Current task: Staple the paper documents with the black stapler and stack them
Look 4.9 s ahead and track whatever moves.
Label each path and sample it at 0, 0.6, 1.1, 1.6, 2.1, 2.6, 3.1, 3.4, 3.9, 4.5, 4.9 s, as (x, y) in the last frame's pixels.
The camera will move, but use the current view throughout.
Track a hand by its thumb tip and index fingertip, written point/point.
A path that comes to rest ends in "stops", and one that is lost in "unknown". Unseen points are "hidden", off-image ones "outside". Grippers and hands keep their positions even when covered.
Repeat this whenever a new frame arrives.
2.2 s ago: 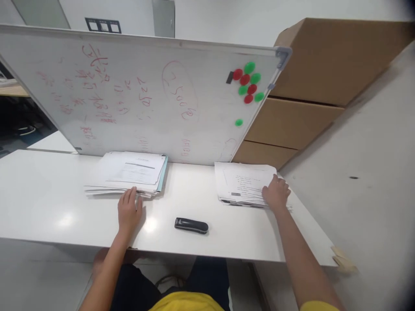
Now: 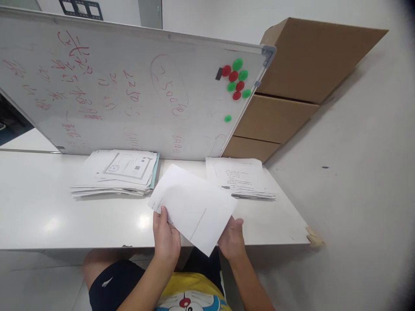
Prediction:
black stapler: (185, 218) (185, 218) (185, 218) (187, 215) (187, 212) (190, 212) (192, 210) (189, 211) (181, 221) stops
mostly blank white sheets: (193, 208) (205, 192) (220, 204) (233, 231) (232, 226) (230, 225) (224, 225) (247, 192) (238, 175) stops
certificate sheet with pale border: (127, 165) (127, 165) (127, 165) (127, 165) (127, 165) (127, 165) (127, 165) (127, 165) (125, 168) (178, 185) (197, 193)
left hand: (165, 205)/(162, 196) (181, 191)/(178, 181) (190, 204)/(186, 188) (194, 217)/(191, 211) (193, 215)/(189, 209) (193, 216)/(192, 208) (191, 215)/(193, 209) (189, 216)/(192, 210) (149, 185)/(148, 176) (179, 196)/(183, 184) (194, 215)/(195, 189)
right hand: (227, 218)/(208, 206) (223, 198)/(223, 192) (238, 206)/(236, 202) (249, 229)/(245, 225) (248, 225)/(244, 221) (244, 224)/(238, 219) (243, 221)/(236, 215) (262, 194)/(258, 190) (255, 178)/(261, 168) (202, 194)/(199, 189) (202, 194)/(196, 189)

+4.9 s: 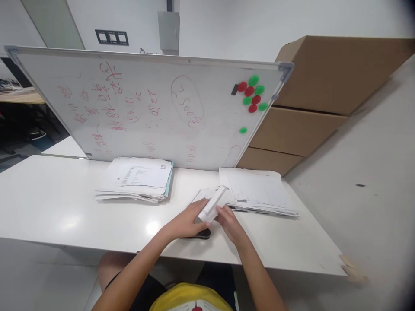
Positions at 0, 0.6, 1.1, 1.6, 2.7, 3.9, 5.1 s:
black stapler: (198, 234) (198, 234) (198, 234) (198, 234) (204, 227) (204, 223) (203, 220)
printed document with small photo: (143, 175) (147, 176) (220, 196) (239, 200) (248, 229) (245, 241) (236, 237)
left hand: (209, 227)/(209, 199) (161, 184)/(161, 178) (220, 219)/(224, 204) (208, 198)/(198, 181) (206, 234)/(207, 223) (206, 228)/(204, 222) (198, 221)/(204, 206)
right hand: (217, 205)/(210, 199) (233, 215)/(231, 207) (230, 208)/(222, 198) (247, 213)/(245, 208) (264, 238)/(259, 234) (265, 247)/(259, 243) (261, 228)/(255, 225)

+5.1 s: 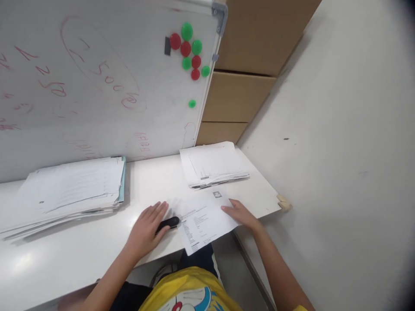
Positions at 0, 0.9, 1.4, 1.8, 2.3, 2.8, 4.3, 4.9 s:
black stapler: (164, 225) (156, 240) (156, 240) (156, 240) (165, 231) (166, 227) (158, 233) (158, 233)
printed document with small photo: (204, 220) (213, 166) (213, 166) (213, 166) (213, 166) (213, 166) hidden hidden
document with faint lines of text: (76, 183) (158, 199) (176, 187) (178, 190) (211, 209) (209, 228) (208, 165) (212, 165)
text sheet with dark heading: hidden hidden hidden hidden hidden (84, 186) (100, 200) (178, 214)
left hand: (162, 223)/(165, 205) (164, 217)/(173, 207) (151, 192)/(139, 177) (152, 195)/(155, 192) (173, 230)/(175, 218) (174, 229)/(174, 220) (98, 221)/(104, 211) (130, 217)/(131, 204)
right hand: (222, 204)/(218, 203) (167, 204)/(166, 195) (188, 200)/(187, 193) (199, 194)/(198, 188) (228, 210)/(226, 206) (230, 223)/(226, 218) (227, 162)/(230, 153) (195, 217)/(195, 205)

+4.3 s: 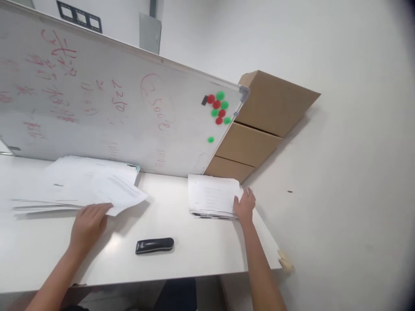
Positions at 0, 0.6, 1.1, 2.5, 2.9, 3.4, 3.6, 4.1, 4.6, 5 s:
black stapler: (155, 245) (155, 245) (155, 245) (155, 245) (155, 245) (162, 241) (162, 241) (163, 239) (155, 245) (155, 245)
text sheet with dark heading: (117, 194) (180, 230) (184, 236) hidden hidden hidden hidden hidden hidden hidden
white document with small printed box: hidden (107, 186) (137, 207) (220, 253) (214, 262) (199, 262) (193, 264) (192, 260) (226, 206) (218, 197)
left hand: (104, 214)/(112, 206) (133, 220)/(138, 208) (144, 231)/(147, 232) (198, 252)/(200, 250) (179, 246)/(184, 233) (165, 245)/(169, 234) (166, 246)/(170, 235) (166, 245)/(172, 233) (130, 215)/(130, 199) (114, 211)/(119, 199)
right hand: (234, 197)/(238, 190) (194, 241)/(194, 229) (200, 250)/(201, 238) (239, 264)/(237, 261) (238, 264)/(234, 261) (222, 258)/(218, 255) (217, 258)/(212, 255) (215, 257)/(212, 255) (245, 214)/(242, 212) (235, 201)/(242, 196)

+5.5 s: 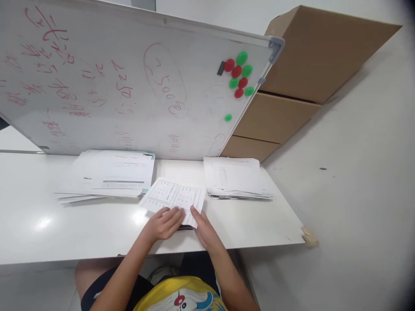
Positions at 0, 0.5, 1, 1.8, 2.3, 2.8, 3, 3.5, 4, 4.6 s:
black stapler: (182, 227) (182, 227) (182, 227) (182, 227) (182, 227) (187, 218) (187, 218) (187, 219) (191, 221) (187, 222)
sheet with printed grids: (174, 200) (204, 201) hidden hidden hidden hidden hidden hidden hidden hidden
document with dark stripe: (121, 171) (130, 178) (203, 199) (201, 186) (202, 188) (229, 228) (225, 231) (225, 235) (218, 236) (220, 235)
left hand: (173, 220)/(185, 217) (142, 194)/(147, 189) (204, 220)/(217, 215) (186, 182)/(183, 169) (182, 193)/(183, 190) (194, 225)/(190, 219) (194, 224)/(189, 218) (194, 225)/(188, 220) (199, 221)/(198, 208) (192, 201)/(194, 198)
right hand: (190, 207)/(188, 196) (217, 210)/(216, 201) (220, 205)/(209, 198) (215, 198)/(211, 195) (219, 199)/(217, 195) (253, 242)/(249, 238) (250, 242)/(244, 237) (252, 248)/(248, 246) (245, 247)/(237, 240) (249, 235)/(241, 231)

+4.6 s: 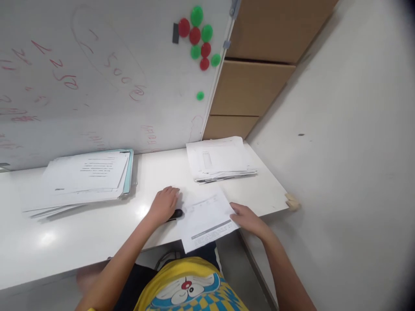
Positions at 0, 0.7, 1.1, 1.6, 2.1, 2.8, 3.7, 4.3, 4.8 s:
black stapler: (171, 215) (182, 223) (182, 223) (182, 223) (182, 223) (182, 223) (188, 214) (180, 217) (186, 216)
document with dark stripe: (207, 220) (228, 159) (222, 159) stops
sheet with short paragraph: (93, 171) (99, 179) (142, 179) (180, 187) hidden hidden hidden hidden hidden
certificate document with dark border: hidden hidden (76, 185) (70, 188) (156, 189) (190, 190) (230, 225) (225, 225) (255, 176)
left hand: (174, 194)/(177, 190) (109, 199)/(116, 194) (152, 204)/(160, 200) (104, 196)/(101, 192) (173, 203)/(174, 194) (168, 188)/(169, 184) (193, 218)/(193, 211) (198, 211)/(197, 201) (197, 193)/(195, 180)
right hand: (233, 215)/(226, 212) (245, 162)/(246, 157) (180, 189)/(176, 182) (191, 190)/(191, 184) (189, 188)/(182, 185) (208, 190)/(206, 186) (245, 220)/(241, 214) (241, 219)/(235, 214) (270, 175)/(266, 171)

